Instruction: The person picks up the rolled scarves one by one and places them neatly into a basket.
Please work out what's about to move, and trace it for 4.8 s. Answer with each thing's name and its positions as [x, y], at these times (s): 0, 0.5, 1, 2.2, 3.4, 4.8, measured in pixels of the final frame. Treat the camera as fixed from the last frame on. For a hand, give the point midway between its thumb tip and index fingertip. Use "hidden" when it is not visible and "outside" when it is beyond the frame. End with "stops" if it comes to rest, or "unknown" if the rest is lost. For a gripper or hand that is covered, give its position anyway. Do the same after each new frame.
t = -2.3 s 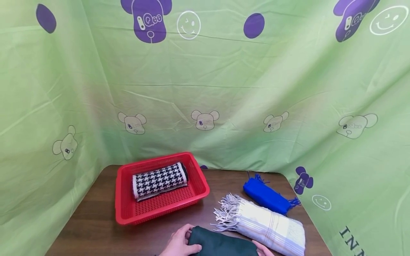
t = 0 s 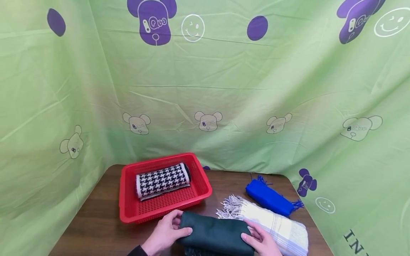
dark green rolled scarf: [216, 234] [213, 230] [210, 225] [199, 214] [186, 204] [175, 198]
left hand: [192, 224] [190, 219] [187, 216] [176, 208] [163, 200] [153, 197]
right hand: [248, 230] [246, 224] [243, 218] [231, 204] [216, 192] [202, 185]

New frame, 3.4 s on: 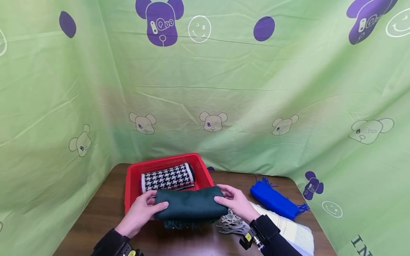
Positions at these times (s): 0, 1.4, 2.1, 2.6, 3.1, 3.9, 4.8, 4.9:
dark green rolled scarf: [190, 204] [179, 197] [175, 193] [173, 191] [172, 191] [173, 193] stops
left hand: [167, 199] [157, 196] [154, 192] [152, 190] [152, 191] [152, 194] [154, 197] [154, 197]
right hand: [220, 193] [206, 185] [201, 180] [199, 177] [197, 178] [197, 182] stops

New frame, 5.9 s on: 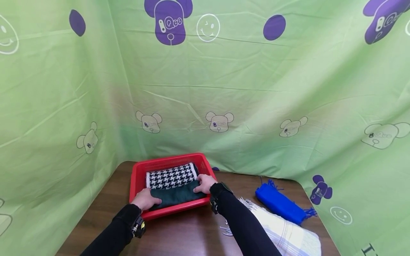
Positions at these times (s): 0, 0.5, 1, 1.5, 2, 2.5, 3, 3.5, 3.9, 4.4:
dark green rolled scarf: [177, 195] [178, 196] [183, 204] stops
left hand: [158, 198] [158, 197] [159, 192] [158, 185] [163, 179] [169, 175] [176, 172] [183, 170] [189, 169] [199, 172]
right hand: [199, 188] [199, 187] [200, 180] [201, 175] [202, 172] [208, 169] [215, 168] [224, 168] [231, 169] [244, 171]

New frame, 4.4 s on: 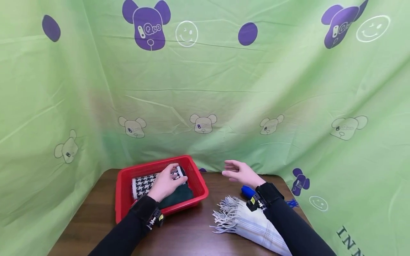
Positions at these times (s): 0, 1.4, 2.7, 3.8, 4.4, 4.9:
left hand: [185, 172] [211, 177] [229, 182] [240, 195] [245, 194] [250, 192]
right hand: [228, 169] [257, 178] [279, 193] [298, 209] [301, 210] [299, 207]

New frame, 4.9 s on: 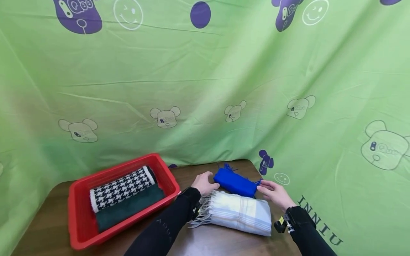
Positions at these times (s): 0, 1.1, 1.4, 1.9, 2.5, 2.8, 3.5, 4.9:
right hand: [264, 186] [263, 182] [263, 183] [260, 185] [255, 185] [255, 186] [253, 189] [250, 189]

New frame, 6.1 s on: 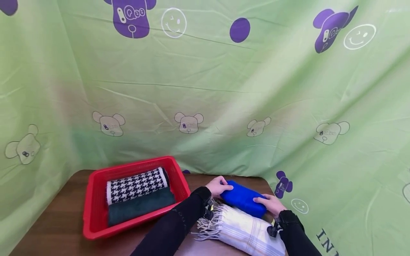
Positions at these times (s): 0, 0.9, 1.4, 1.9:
blue rolled scarf: [244, 198] [234, 190] [230, 185] [223, 180]
left hand: [234, 189] [224, 181] [218, 177] [211, 172]
right hand: [261, 201] [250, 191] [245, 186] [238, 181]

